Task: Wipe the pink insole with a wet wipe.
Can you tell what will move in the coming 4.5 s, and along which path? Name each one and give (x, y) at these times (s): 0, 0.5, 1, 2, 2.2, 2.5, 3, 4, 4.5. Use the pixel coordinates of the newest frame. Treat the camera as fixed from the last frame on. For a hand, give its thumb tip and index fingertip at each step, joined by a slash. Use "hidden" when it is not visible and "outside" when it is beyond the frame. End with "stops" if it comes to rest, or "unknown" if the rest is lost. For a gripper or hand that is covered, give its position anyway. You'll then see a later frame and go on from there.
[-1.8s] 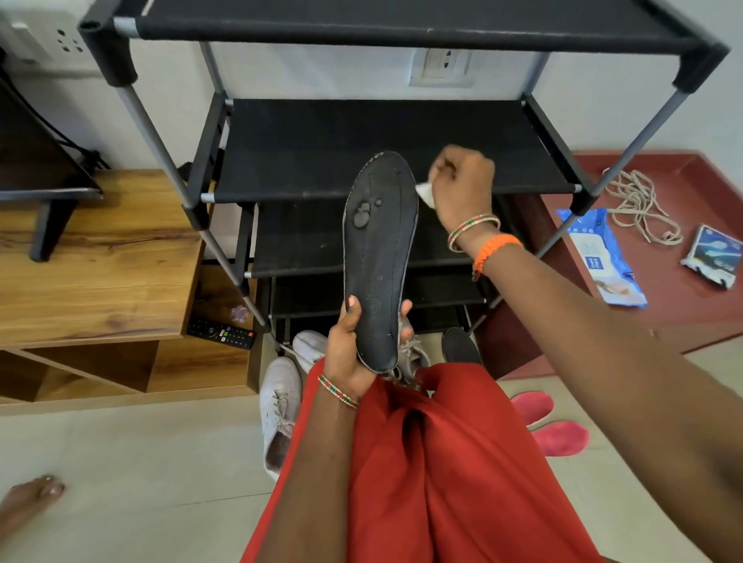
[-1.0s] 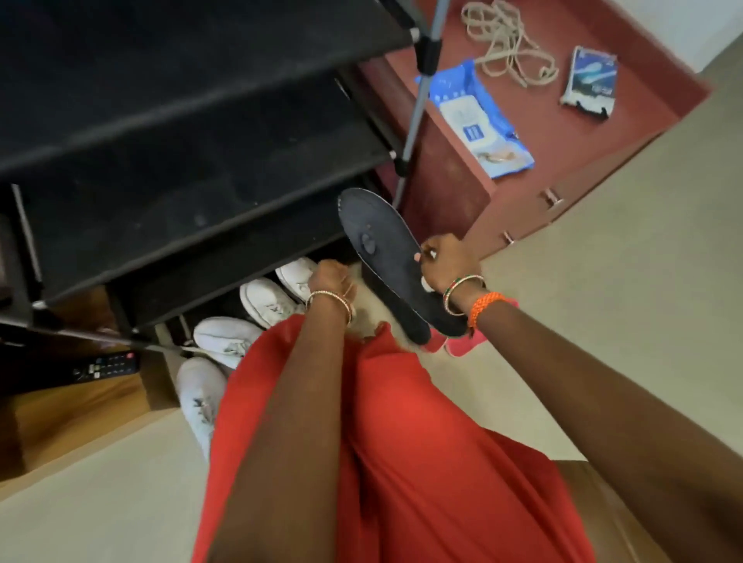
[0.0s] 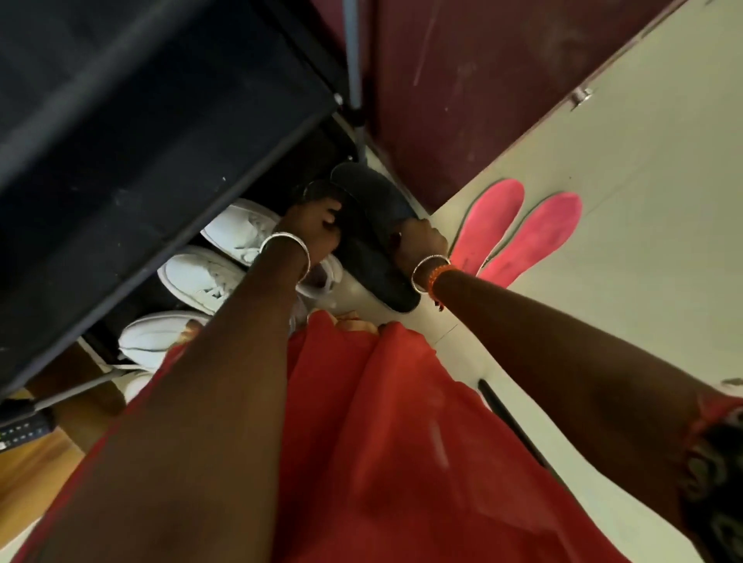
black insole: (383, 215) (437, 228) (353, 281) (353, 281) (353, 281) (353, 281) hidden hidden hidden
pink insole: (484, 228) (485, 236) (549, 214) hidden hidden hidden hidden hidden hidden
white wet wipe: (443, 268) (487, 262) (537, 249) hidden hidden hidden hidden hidden hidden
left hand: (330, 234)/(338, 213) (402, 236)/(411, 215) (461, 263)/(423, 254) unknown
right hand: (399, 235)/(397, 233) (498, 240)/(501, 244) (548, 236)/(543, 237) unknown

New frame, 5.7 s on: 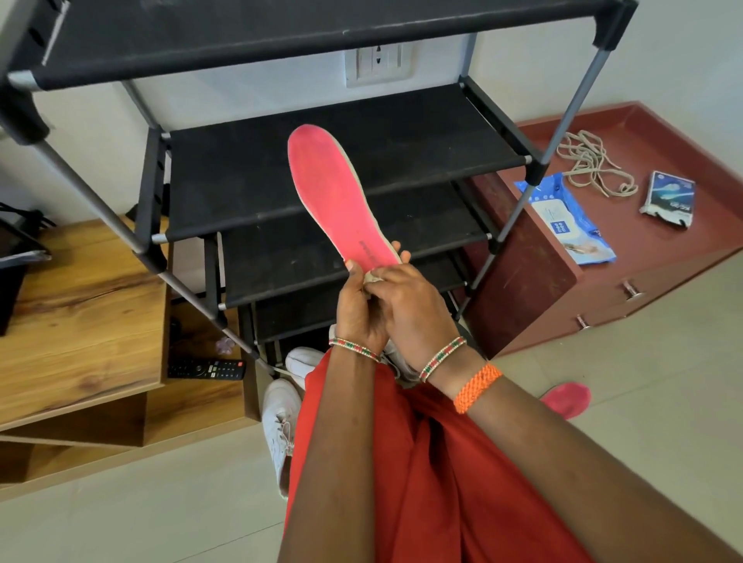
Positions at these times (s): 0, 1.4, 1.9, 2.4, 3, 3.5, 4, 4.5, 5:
pink insole: (340, 207) (343, 221) (338, 215) (335, 215) (332, 215) (344, 217) (336, 220) (336, 230) (346, 256)
white wet wipe: (373, 277) (374, 244) (357, 288) (345, 263) (353, 279) (359, 296) (366, 292) (352, 305) (353, 297)
left hand: (358, 264)/(394, 260) (365, 267)/(378, 255) (338, 268)/(376, 261) (341, 266)/(371, 256) (347, 271)/(371, 260) (348, 270)/(390, 260) (343, 269)/(378, 260) (333, 259)/(364, 248) (322, 254)/(380, 261)
right hand: (378, 282)/(364, 289) (383, 244)/(373, 249) (360, 296)/(356, 298) (348, 269)/(349, 274) (365, 289)/(358, 285) (371, 302)/(364, 304) (381, 295)/(365, 295) (365, 309)/(349, 307) (366, 303)/(352, 298)

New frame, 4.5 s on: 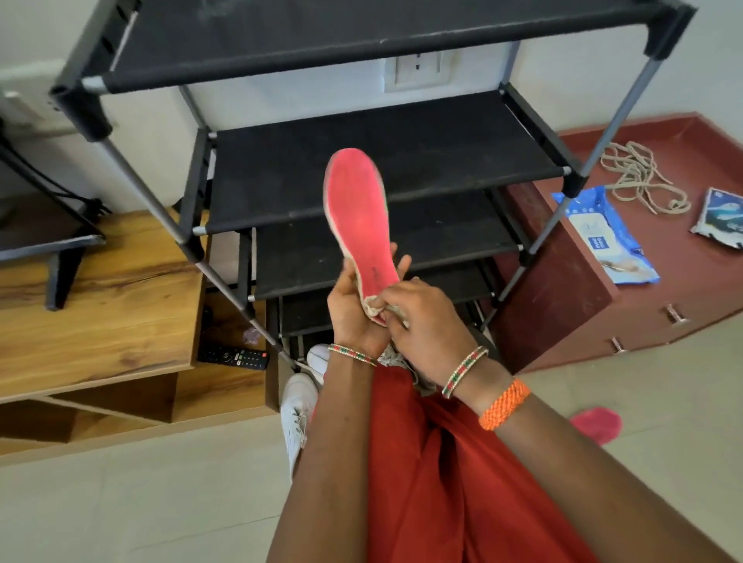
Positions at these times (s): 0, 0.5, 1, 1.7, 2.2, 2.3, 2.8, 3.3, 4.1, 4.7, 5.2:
pink insole: (362, 232) (370, 258) (408, 269) (413, 275) (422, 310) (418, 309) (426, 313) (423, 311) (420, 302) (404, 296) (402, 294)
white wet wipe: (373, 306) (373, 299) (385, 300) (392, 293) (413, 269) (403, 301) (418, 294) (411, 293) (420, 294) (422, 287) (417, 288)
left hand: (358, 261)/(388, 251) (346, 255)/(402, 265) (379, 270)/(436, 268) (388, 277)/(448, 274) (398, 272)/(442, 273) (393, 269)/(445, 278) (397, 274)/(451, 288) (388, 278)/(432, 287) (384, 277)/(428, 280) (364, 275)/(417, 273) (363, 273)/(420, 269)
right hand: (384, 312)/(370, 309) (386, 305)/(372, 299) (400, 304)/(384, 300) (403, 297)/(387, 294) (423, 274)/(409, 272) (414, 307)/(398, 305) (430, 298)/(419, 303) (433, 298)/(419, 303) (430, 292)/(420, 300) (427, 282)/(420, 290) (427, 287)/(416, 292)

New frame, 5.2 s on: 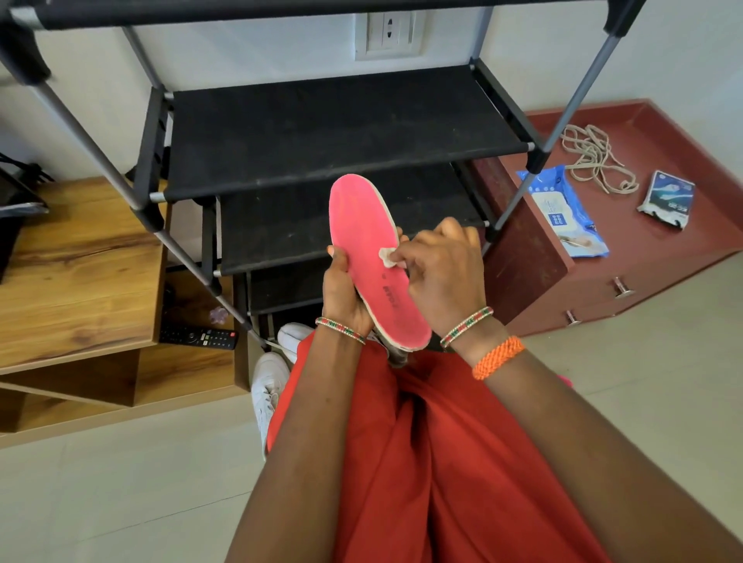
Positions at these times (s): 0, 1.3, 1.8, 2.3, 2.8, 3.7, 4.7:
pink insole: (374, 265) (381, 267) (389, 300) (395, 299) (403, 306) (417, 295) (413, 294)
white wet wipe: (389, 257) (364, 285) (376, 250) (368, 227) (362, 231) (442, 164) (405, 221)
left hand: (335, 243)/(392, 239) (346, 228)/(401, 229) (363, 233)/(414, 240) (363, 234)/(410, 239) (372, 234)/(419, 240) (368, 232)/(440, 246) (363, 234)/(423, 238)
right hand: (398, 256)/(387, 261) (373, 289)/(362, 294) (377, 256)/(368, 250) (374, 226)/(363, 223) (373, 232)/(361, 225) (455, 166)/(422, 131) (417, 233)/(417, 229)

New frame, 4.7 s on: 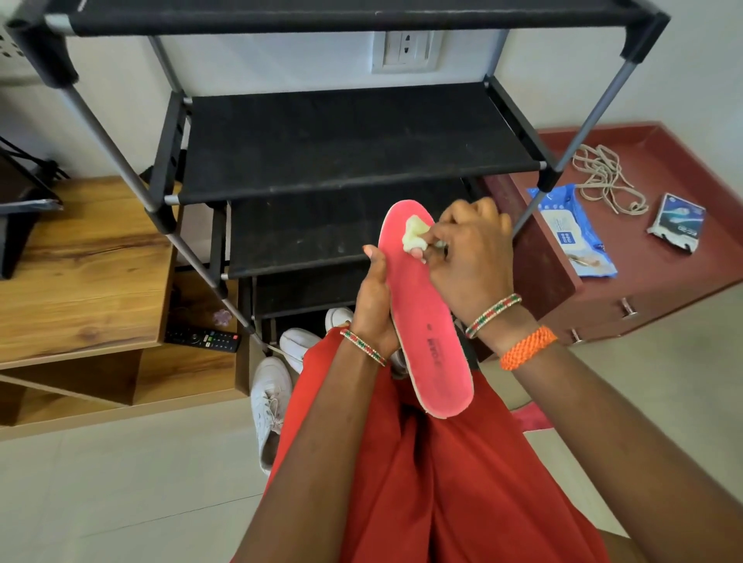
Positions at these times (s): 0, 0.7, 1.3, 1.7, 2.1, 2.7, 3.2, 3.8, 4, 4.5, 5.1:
white wet wipe: (416, 234) (424, 251) (423, 254) (421, 257) (422, 258) (436, 267) (462, 208) (422, 257) (427, 269) (418, 272) (428, 265)
left hand: (373, 245)/(433, 252) (376, 245)/(434, 254) (412, 254)/(423, 260) (407, 250)/(420, 256) (399, 255)/(415, 253) (431, 261)/(433, 262) (414, 271)/(429, 276) (395, 251)/(434, 268) (389, 248)/(428, 265) (393, 248)/(436, 267) (397, 242)/(445, 260)
right hand: (427, 247)/(427, 243) (437, 241)/(438, 252) (421, 267)/(418, 238) (431, 231)/(435, 238) (453, 259)/(451, 230) (424, 273)/(448, 271) (471, 212)/(473, 214) (431, 262)/(424, 257) (429, 260)/(430, 253) (418, 283)/(416, 271) (441, 273)/(429, 270)

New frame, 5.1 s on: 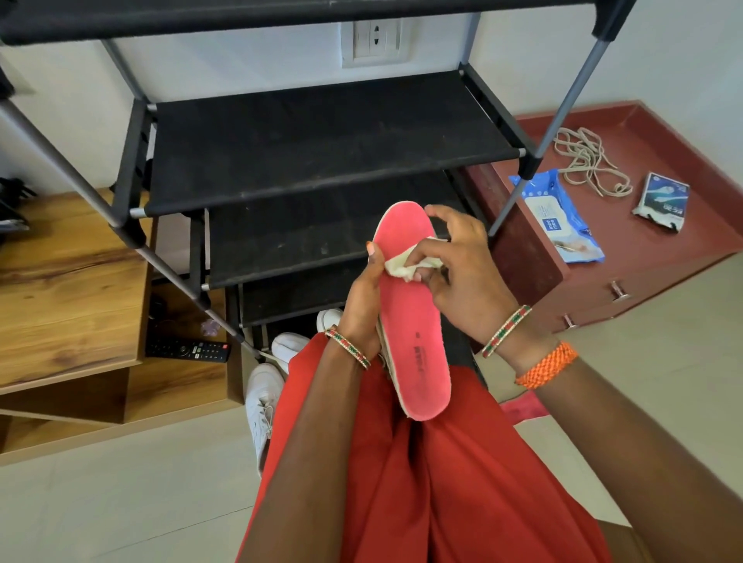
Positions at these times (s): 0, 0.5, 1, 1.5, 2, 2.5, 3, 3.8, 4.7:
pink insole: (410, 310) (384, 238) (349, 116) (332, 144) (335, 146) (303, 150) (293, 192) (289, 192) (291, 180)
white wet wipe: (409, 263) (387, 183) (369, 123) (367, 141) (378, 141) (336, 147) (315, 175) (331, 162) (318, 185)
left hand: (374, 243)/(425, 257) (329, 175)/(391, 183) (355, 128)/(309, 115) (295, 168)/(301, 155) (288, 153)/(290, 157) (279, 154)/(275, 160) (273, 240)/(276, 217) (270, 204)/(273, 213) (290, 179)/(273, 193)
right hand: (422, 271)/(409, 270) (387, 186)/(390, 173) (371, 131)/(369, 127) (388, 134)/(377, 128) (392, 127)/(380, 127) (350, 147)/(334, 143) (344, 179)/(315, 182) (343, 163)/(332, 158) (326, 176)/(308, 180)

